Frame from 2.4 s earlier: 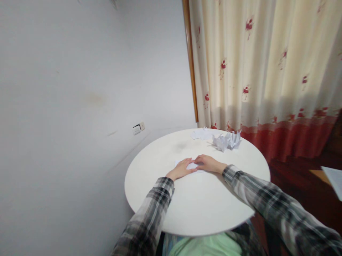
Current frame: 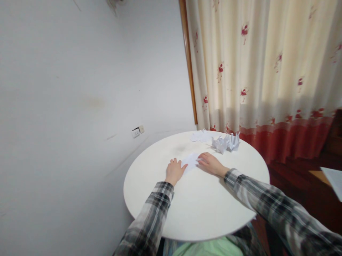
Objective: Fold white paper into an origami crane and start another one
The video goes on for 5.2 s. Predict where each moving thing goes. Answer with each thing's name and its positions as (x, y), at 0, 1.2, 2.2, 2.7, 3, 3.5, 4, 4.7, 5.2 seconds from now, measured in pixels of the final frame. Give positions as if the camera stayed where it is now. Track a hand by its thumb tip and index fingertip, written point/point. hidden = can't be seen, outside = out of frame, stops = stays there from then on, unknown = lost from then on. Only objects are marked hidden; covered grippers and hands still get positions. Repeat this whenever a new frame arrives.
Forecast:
white paper sheet with creases: (190, 162) (194, 169) (197, 169) (193, 169) stops
left hand: (187, 165)/(181, 164) (189, 167)/(191, 166) (194, 170)/(195, 165) (191, 169)/(192, 165) stops
right hand: (199, 162)/(198, 159) (200, 166)/(198, 159) (203, 161)/(203, 148) (205, 167)/(195, 165) (203, 170)/(194, 170) (198, 172)/(196, 173) stops

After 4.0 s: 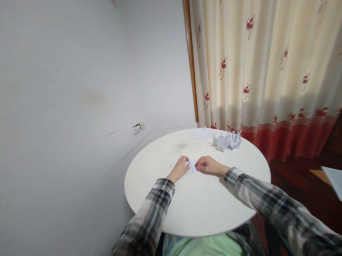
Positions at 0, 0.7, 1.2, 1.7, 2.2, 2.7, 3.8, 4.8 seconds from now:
white paper sheet with creases: (191, 168) (191, 167) (191, 167) (190, 165) (192, 167) (192, 165) (192, 163) (189, 160)
right hand: (199, 169)/(198, 171) (199, 169)/(197, 171) (199, 169)/(197, 170) (198, 167)/(196, 169) (199, 166)/(194, 166) (202, 163)/(197, 165) (206, 156)/(204, 157) (201, 154)/(199, 154)

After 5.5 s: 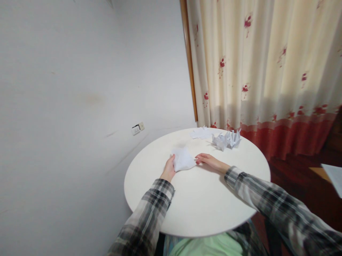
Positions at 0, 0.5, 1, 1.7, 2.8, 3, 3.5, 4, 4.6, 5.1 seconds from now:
white paper sheet with creases: (183, 160) (188, 167) (196, 167) (200, 168) (196, 161) (196, 163) (192, 162) (193, 163) (196, 162) (196, 164)
left hand: (176, 155)/(178, 154) (180, 161)/(180, 156) (187, 165)/(189, 161) (194, 168)/(197, 162) (191, 165)/(193, 160) (191, 165)/(193, 161) (189, 165)/(191, 159) (187, 164)/(189, 158) (190, 166)/(190, 160) (190, 165)/(190, 159)
right hand: (198, 158)/(195, 161) (197, 161)/(193, 159) (202, 162)/(200, 159) (204, 159)/(204, 153) (201, 160)/(195, 154) (197, 162)/(193, 159) (196, 165)/(193, 163) (198, 164)/(194, 162) (202, 156)/(197, 153) (201, 157)/(195, 155)

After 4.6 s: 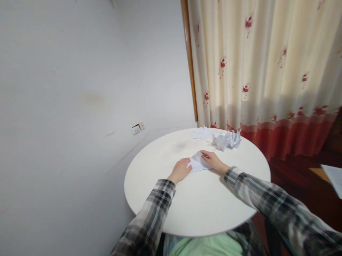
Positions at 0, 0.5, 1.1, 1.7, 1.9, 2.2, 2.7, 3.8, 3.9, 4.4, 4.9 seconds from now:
right hand: (203, 157)/(198, 153) (202, 157)/(196, 156) (199, 167)/(194, 167) (200, 169)/(194, 170) (200, 169)/(194, 170) (200, 169)/(195, 169) (197, 165)/(195, 167) (204, 163)/(201, 160) (205, 163)/(202, 160) (207, 164)/(203, 160) (204, 163)/(204, 158)

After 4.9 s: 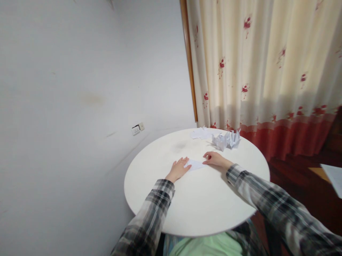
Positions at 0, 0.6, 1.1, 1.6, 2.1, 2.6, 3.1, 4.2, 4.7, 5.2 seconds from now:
white paper sheet with creases: (194, 165) (203, 173) (203, 174) (202, 172) (196, 170) (196, 171) (195, 168) stops
left hand: (191, 166)/(189, 159) (199, 174)/(200, 164) (199, 174)/(198, 162) (198, 172)/(197, 162) (193, 166)/(196, 160) (194, 167)/(197, 162) (193, 165)/(195, 161) stops
right hand: (204, 163)/(204, 158) (200, 165)/(202, 158) (199, 164)/(201, 154) (199, 165)/(199, 156) (199, 166)/(199, 156) (199, 166)/(198, 156) (199, 166)/(198, 157) (198, 168)/(198, 158) (199, 171)/(197, 158) (199, 174)/(195, 159)

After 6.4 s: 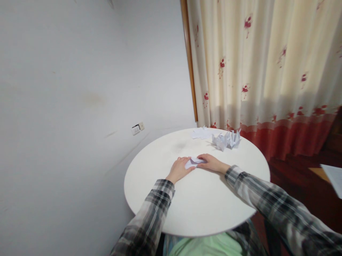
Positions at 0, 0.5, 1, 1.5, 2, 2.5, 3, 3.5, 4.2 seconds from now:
left hand: (195, 168)/(192, 158) (194, 167)/(192, 158) (192, 164)/(191, 158) (193, 166)/(191, 158) (188, 164)/(191, 156) (188, 160)/(192, 158) (188, 160)/(191, 156) (187, 163)/(191, 159) (186, 164)/(191, 160)
right hand: (198, 166)/(197, 159) (198, 164)/(196, 159) (199, 165)/(197, 159) (200, 162)/(196, 159) (201, 162)/(195, 159) (202, 159)/(197, 156) (202, 157)/(197, 154) (202, 160)/(196, 157) (202, 160)/(196, 158)

